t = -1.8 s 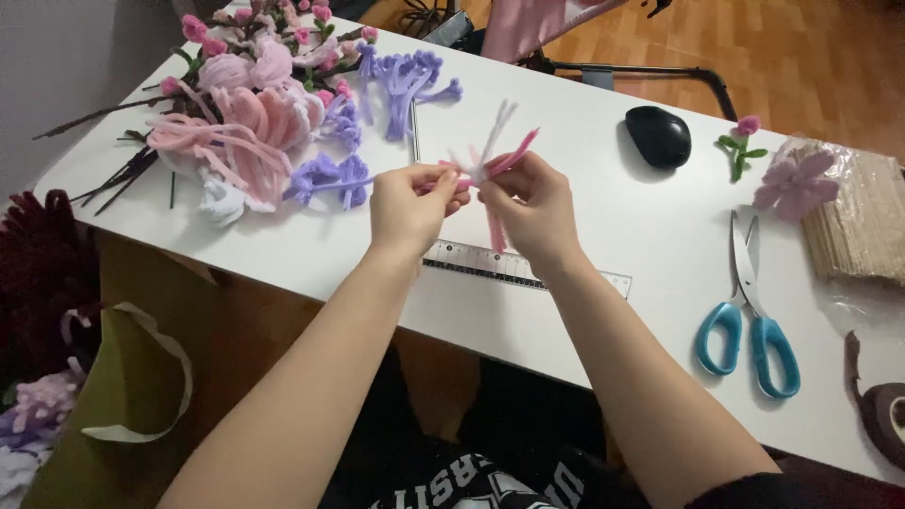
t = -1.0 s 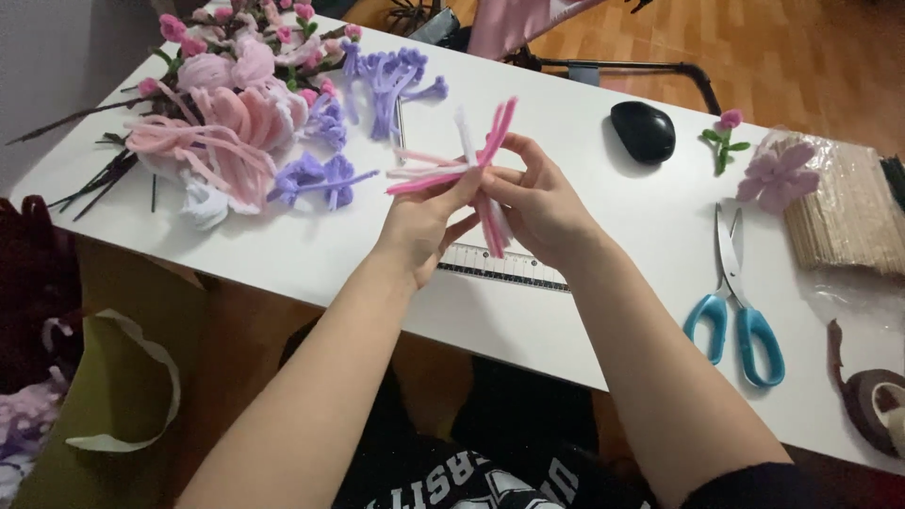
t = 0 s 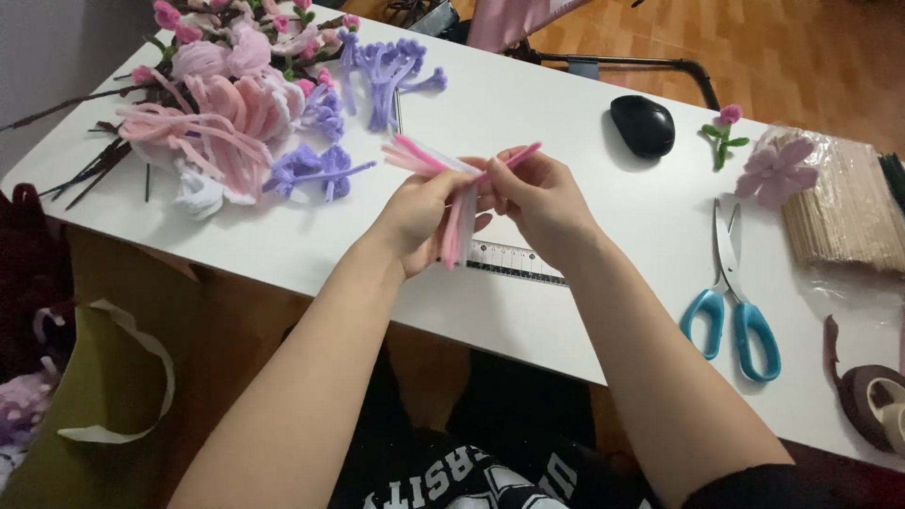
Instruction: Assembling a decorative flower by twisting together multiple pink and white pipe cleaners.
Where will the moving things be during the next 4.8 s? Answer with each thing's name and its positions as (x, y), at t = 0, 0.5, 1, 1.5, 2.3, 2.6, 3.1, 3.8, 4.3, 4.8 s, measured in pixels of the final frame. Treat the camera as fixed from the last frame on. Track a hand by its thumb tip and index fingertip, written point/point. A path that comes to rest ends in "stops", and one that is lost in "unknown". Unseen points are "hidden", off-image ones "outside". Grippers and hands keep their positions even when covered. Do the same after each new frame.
bunch of pink and white pipe cleaners: (474, 177) (463, 180) (469, 181) (466, 180) (464, 192) (457, 192) (458, 190) (456, 193) (455, 202) (455, 182)
left hand: (477, 172)/(489, 164) (471, 171)/(476, 194) (466, 154)/(474, 178) (475, 154)/(482, 202) (479, 189)/(479, 201) (474, 186)/(466, 189) (480, 184)/(482, 195) (485, 204)/(478, 204) (473, 221)/(472, 221) (474, 184)/(470, 185)
right hand: (478, 158)/(474, 172) (491, 161)/(495, 183) (494, 165)/(494, 183) (497, 161)/(496, 180) (486, 212)/(478, 201) (475, 207)/(465, 201) (482, 193)/(482, 198) (479, 190)/(477, 201) (474, 195)/(471, 212) (480, 188)/(475, 199)

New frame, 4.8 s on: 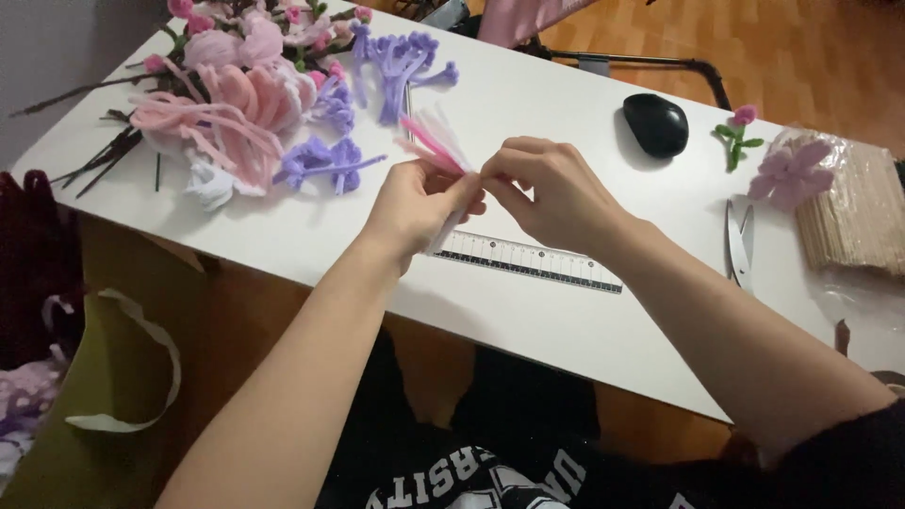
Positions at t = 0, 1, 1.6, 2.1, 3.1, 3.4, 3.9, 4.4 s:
bunch of pink and white pipe cleaners: (465, 175) (480, 162) (476, 175) (481, 186) (473, 170) (480, 171) (475, 169) (470, 175)
left hand: (484, 178)/(479, 178) (451, 114)/(427, 147) (487, 185)/(475, 197) (491, 190)/(486, 196) (493, 166)/(475, 162) (485, 172)/(478, 164) (487, 169)/(477, 154) (477, 182)/(465, 159)
right hand: (490, 181)/(485, 192) (502, 167)/(490, 171) (496, 187)/(488, 193) (516, 168)/(520, 166) (491, 175)/(468, 160) (486, 178)/(484, 150) (468, 222)/(499, 188) (504, 200)/(506, 204)

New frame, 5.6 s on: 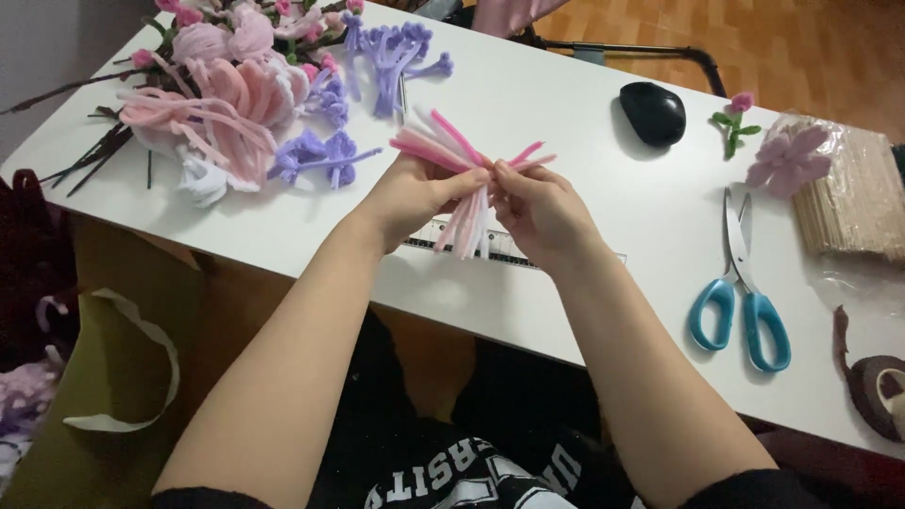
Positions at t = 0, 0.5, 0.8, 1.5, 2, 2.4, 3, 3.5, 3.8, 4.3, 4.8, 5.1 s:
bunch of pink and white pipe cleaners: (481, 170) (480, 153) (499, 155) (486, 135) (475, 137) (453, 155) (444, 168) (434, 181) (420, 173) (461, 151) (451, 142) (447, 140)
left hand: (494, 176)/(487, 155) (459, 186)/(465, 136) (512, 190)/(510, 123) (508, 134)/(517, 150) (505, 135)/(522, 150) (459, 102)/(450, 135) (400, 36)/(384, 85) (382, 62)/(381, 107) (379, 48)/(370, 91) (484, 147)/(496, 151) (455, 126)/(474, 145) (462, 131)/(477, 147)
right hand: (499, 160)/(491, 168) (499, 151)/(489, 164) (505, 160)/(506, 170) (485, 164)/(471, 178) (476, 170)/(472, 207) (474, 189)/(464, 228) (469, 195)/(477, 239) (445, 200)/(458, 232) (442, 204)/(455, 238) (461, 178)/(449, 206) (472, 202)/(473, 243) (491, 88)/(491, 80)

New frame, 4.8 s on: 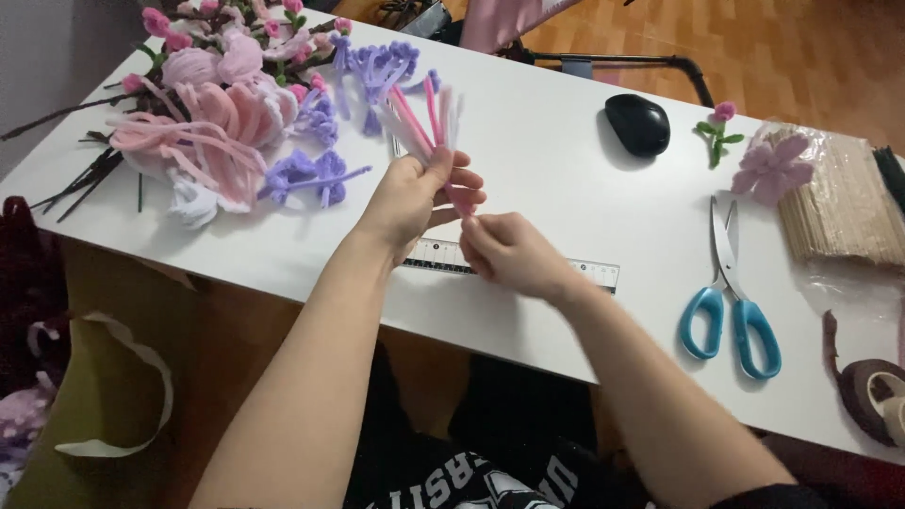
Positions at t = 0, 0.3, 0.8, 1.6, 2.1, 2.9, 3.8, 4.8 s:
bunch of pink and white pipe cleaners: (441, 163) (436, 161) (422, 157) (419, 150) (453, 154) (449, 139) (440, 136) (449, 137)
left hand: (444, 147)/(464, 164) (451, 152)/(466, 167) (433, 141)/(445, 140) (422, 126)/(428, 129) (459, 151)/(461, 137) (470, 126)/(470, 129) (455, 144)/(449, 132) (455, 135)/(459, 144)
right hand: (463, 220)/(465, 261) (478, 112)/(478, 103) (472, 119)/(482, 111) (456, 161)/(461, 155) (471, 135)/(486, 105) (475, 118)/(477, 121) (477, 163)/(489, 128) (487, 141)/(491, 141)

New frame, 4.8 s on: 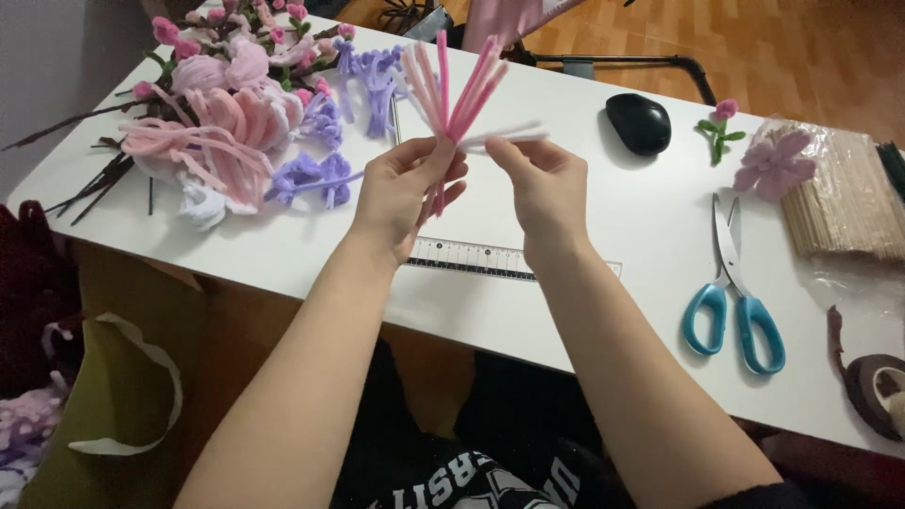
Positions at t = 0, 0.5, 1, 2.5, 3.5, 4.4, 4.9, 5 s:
bunch of pink and white pipe cleaners: (450, 140) (458, 133) (469, 146) (464, 143) (473, 137) (455, 120) (463, 105) (460, 113)
left hand: (456, 138)/(460, 146) (466, 130)/(467, 141) (485, 142)/(473, 154) (464, 146)/(466, 150) (464, 149)/(467, 136) (445, 107)/(438, 110) (456, 149)/(405, 135) (483, 125)/(476, 125)
right hand: (487, 144)/(491, 143) (472, 170)/(477, 180) (483, 160)/(492, 149) (479, 132)/(484, 116) (482, 131)/(475, 123) (488, 125)/(491, 130) (498, 104)/(498, 107) (491, 109)/(491, 116)

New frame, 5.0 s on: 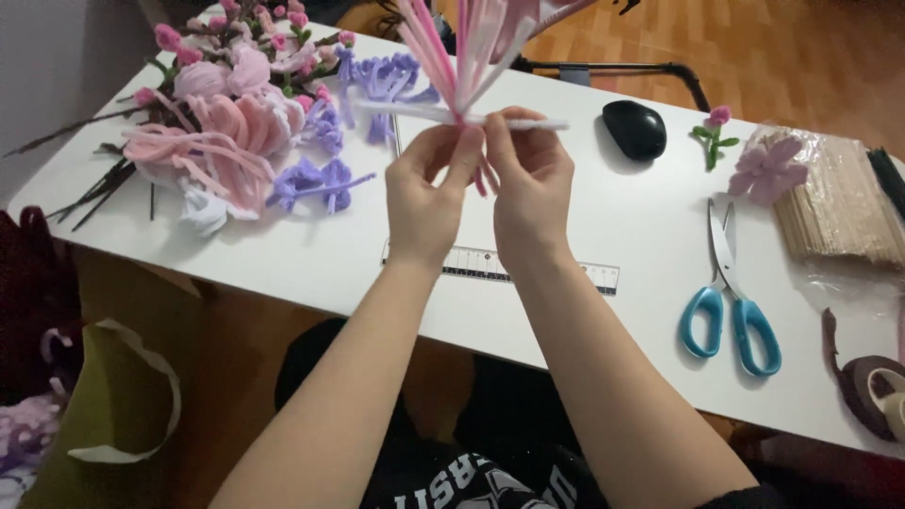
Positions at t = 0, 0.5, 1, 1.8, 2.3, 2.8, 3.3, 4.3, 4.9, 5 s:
bunch of pink and white pipe cleaners: (461, 117) (459, 129) (454, 137) (459, 142) (445, 134) (460, 136) (476, 139) (482, 130) (491, 149) (490, 149)
left hand: (483, 129)/(476, 129) (469, 139)/(469, 142) (466, 132)/(480, 155) (451, 127)/(461, 142) (447, 137)/(445, 133) (462, 149)/(453, 139) (495, 140)/(468, 139) (485, 136)/(471, 139) (492, 162)/(484, 159) (502, 159)/(496, 157)
right hand: (491, 113)/(491, 120) (495, 122)/(497, 121) (474, 152)/(479, 137) (479, 144)/(481, 137) (541, 159)/(555, 122) (459, 140)/(478, 126) (483, 143)/(487, 137) (488, 175)/(491, 137) (501, 154)/(484, 146) (497, 148)/(480, 148)

